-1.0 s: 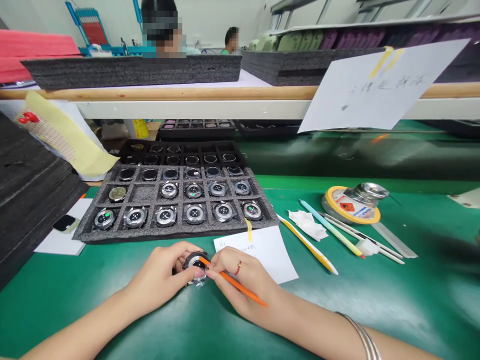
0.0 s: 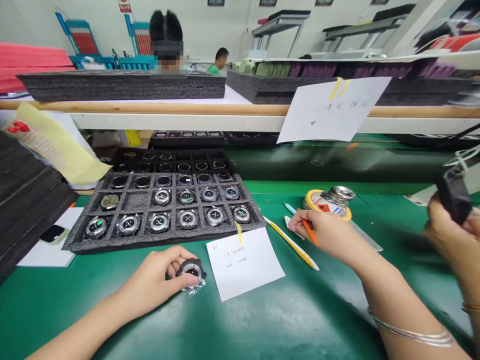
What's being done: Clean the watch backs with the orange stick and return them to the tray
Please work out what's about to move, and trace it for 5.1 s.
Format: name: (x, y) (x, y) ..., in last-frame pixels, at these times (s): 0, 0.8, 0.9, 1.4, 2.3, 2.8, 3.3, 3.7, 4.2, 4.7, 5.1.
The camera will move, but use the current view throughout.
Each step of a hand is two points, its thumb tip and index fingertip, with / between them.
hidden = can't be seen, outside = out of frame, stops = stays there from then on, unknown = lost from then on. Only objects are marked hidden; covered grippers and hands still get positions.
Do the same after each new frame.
orange stick: (308, 230) (222, 281) (231, 277) (273, 219) (246, 226) (245, 227) (243, 228) stops
round smartwatch with silver back: (191, 273) (188, 275) (189, 276) (188, 276) (130, 199) stops
round smartwatch with yellowish back: (109, 201) (109, 201) (109, 201) (109, 201) (109, 201) (109, 201) (109, 201) (109, 201) (109, 201) (102, 207) (133, 206)
white wiping cloth: (293, 225) (202, 263) (209, 257) (244, 244) (293, 227) stops
left hand: (196, 278)/(195, 265) (196, 278)/(195, 268) (195, 279)/(195, 267) (194, 262)/(188, 266) (130, 189)/(133, 190) (168, 215)/(164, 194) (138, 198)/(142, 192) (161, 209)/(164, 200) (144, 201)/(153, 194) (110, 202)/(100, 207) (143, 198)/(130, 202)
right hand: (287, 220)/(293, 228) (205, 269)/(203, 277) (214, 262)/(212, 270) (258, 212)/(258, 216) (214, 216)/(237, 233) (214, 218)/(235, 230) (213, 220)/(235, 230) (213, 220)/(235, 231) (214, 221)/(236, 232) (212, 221)/(237, 230) (210, 222)/(235, 232)

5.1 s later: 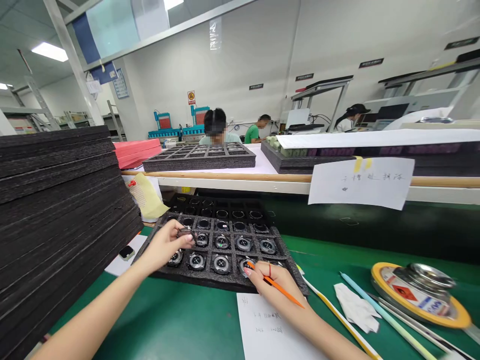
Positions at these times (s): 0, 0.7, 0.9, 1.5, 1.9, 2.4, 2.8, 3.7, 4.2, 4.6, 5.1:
orange stick: (275, 285) (280, 284) (277, 284) (262, 307) (269, 308) (266, 311) (260, 318) (260, 318) (259, 322) (276, 306) (294, 284)
round smartwatch with yellowish back: (185, 238) (221, 278) (217, 282) (224, 280) (225, 284) stops
left hand: (194, 233)/(184, 235) (236, 284)/(228, 285) (233, 279)/(229, 288) (222, 266)/(241, 286) (221, 265)/(243, 298) (222, 268)/(245, 293) (224, 272)/(241, 297) (223, 273)/(239, 294) (225, 272)/(242, 285) (222, 269)/(246, 284) (220, 269)/(247, 283)
right hand: (244, 267)/(269, 285) (253, 259)/(245, 270) (251, 262)/(244, 272) (228, 311)/(230, 285) (237, 308)/(232, 287) (231, 314)/(235, 291) (234, 303)/(237, 306) (233, 303)/(237, 305) (234, 303)/(236, 308) (246, 279)/(249, 285) (261, 258)/(269, 262)

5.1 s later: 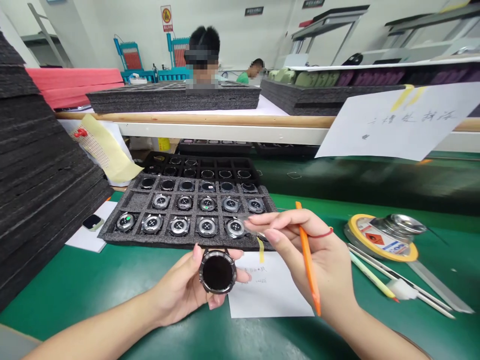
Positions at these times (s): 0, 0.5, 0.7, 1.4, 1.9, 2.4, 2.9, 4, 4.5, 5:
orange stick: (308, 259) (297, 276) (283, 278) (284, 293) (261, 294) (259, 297) (254, 295) (262, 298) (260, 300) (266, 298)
round smartwatch with yellowish back: (217, 271) (219, 276) (221, 278) (221, 276) (218, 278) (221, 280) (221, 272) (223, 273) (224, 279) (224, 284)
left hand: (206, 243)/(239, 253) (207, 247)/(242, 259) (209, 248)/(245, 264) (209, 248)/(240, 263) (211, 253)/(230, 269) (218, 261)/(214, 270) (231, 295)/(212, 268) (220, 269)/(213, 270) (219, 279)/(215, 266) (216, 284)/(221, 266)
right hand: (263, 227)/(271, 230) (252, 245)/(252, 249) (248, 249)/(247, 255) (245, 264)/(239, 269) (226, 278)/(218, 258) (217, 311)/(216, 257) (219, 291)/(219, 254) (219, 298)/(226, 251) (221, 306)/(224, 255) (234, 325)/(221, 259)

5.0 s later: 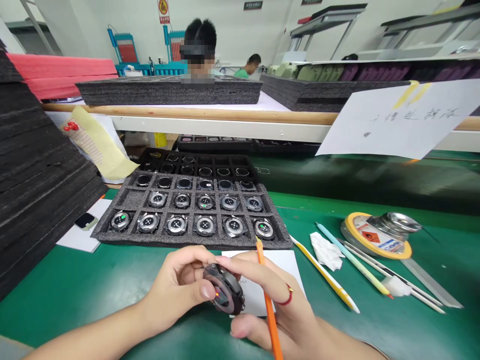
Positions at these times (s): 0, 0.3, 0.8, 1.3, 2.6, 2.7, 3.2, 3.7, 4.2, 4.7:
orange stick: (269, 303) (268, 302) (275, 299) (279, 312) (266, 326) (265, 325) (269, 299) (256, 302) (285, 247) (291, 235)
round smartwatch with yellowish back: (223, 288) (218, 281) (218, 282) (222, 279) (222, 282) (219, 275) (216, 276) (211, 271) (213, 273) (217, 278)
left hand: (215, 288)/(220, 267) (212, 269)/(220, 270) (231, 293)/(231, 270) (227, 281)/(232, 259) (217, 268)/(224, 263) (214, 262)/(221, 255) (223, 280)/(218, 257) (212, 265)/(222, 257) (215, 274)/(218, 256) (217, 274)/(226, 262)
right hand: (235, 332)/(221, 262) (234, 313)/(221, 266) (228, 287)/(232, 269) (238, 291)/(234, 302) (234, 318)/(217, 325) (230, 315)/(218, 319) (226, 288)/(240, 288) (218, 295)/(233, 299) (253, 221)/(252, 245) (257, 215)/(258, 235)

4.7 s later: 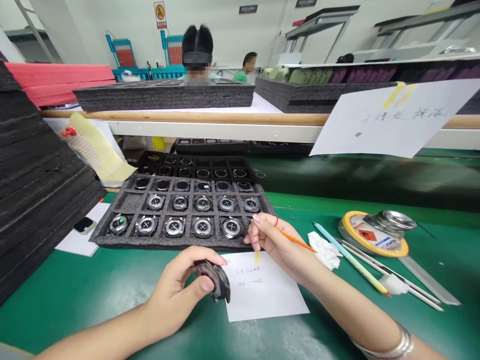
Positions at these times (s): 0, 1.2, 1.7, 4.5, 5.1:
orange stick: (287, 235) (278, 247) (279, 249) hidden (249, 292)
round smartwatch with yellowish back: (213, 280) (213, 261) (183, 234) (130, 202) (130, 202)
round smartwatch with black face: (142, 183) (142, 183) (142, 183) (170, 220) (215, 275)
left hand: (213, 276)/(222, 263) (226, 282)/(217, 241) (195, 226)/(189, 218) (177, 203)/(174, 214) (205, 247)/(228, 261)
right hand: (253, 216)/(255, 236) (243, 224)/(247, 246) (243, 226)/(247, 248) unknown

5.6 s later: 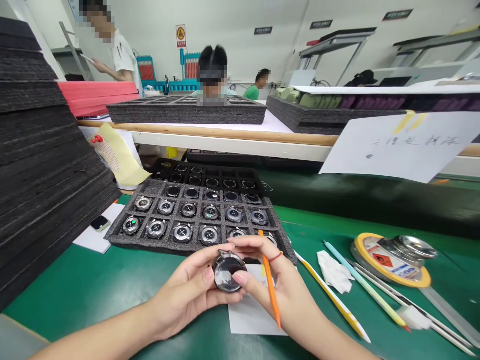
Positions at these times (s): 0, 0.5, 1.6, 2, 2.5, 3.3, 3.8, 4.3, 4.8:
orange stick: (270, 279) (261, 305) (270, 311) (272, 312) (279, 313) (275, 281) (275, 267) (263, 251) (254, 299)
round smartwatch with black face: (229, 272) (229, 303) (214, 279) (215, 285) (220, 283) (199, 265) (199, 270) stops
left hand: (219, 269)/(231, 250) (224, 260)/(248, 312) (208, 257)/(230, 276) (209, 260)/(227, 286) (212, 259)/(234, 272) (196, 237)/(221, 251) (196, 244)/(222, 256) (196, 244)/(223, 258) (196, 246)/(220, 268)
right hand: (233, 270)/(234, 248) (224, 282)/(219, 272) (231, 295)/(224, 271) (234, 302)/(219, 287) (239, 281)/(230, 287) (234, 252)/(233, 256) (238, 238)/(241, 243) (232, 233)/(237, 237) (219, 274)/(214, 283)

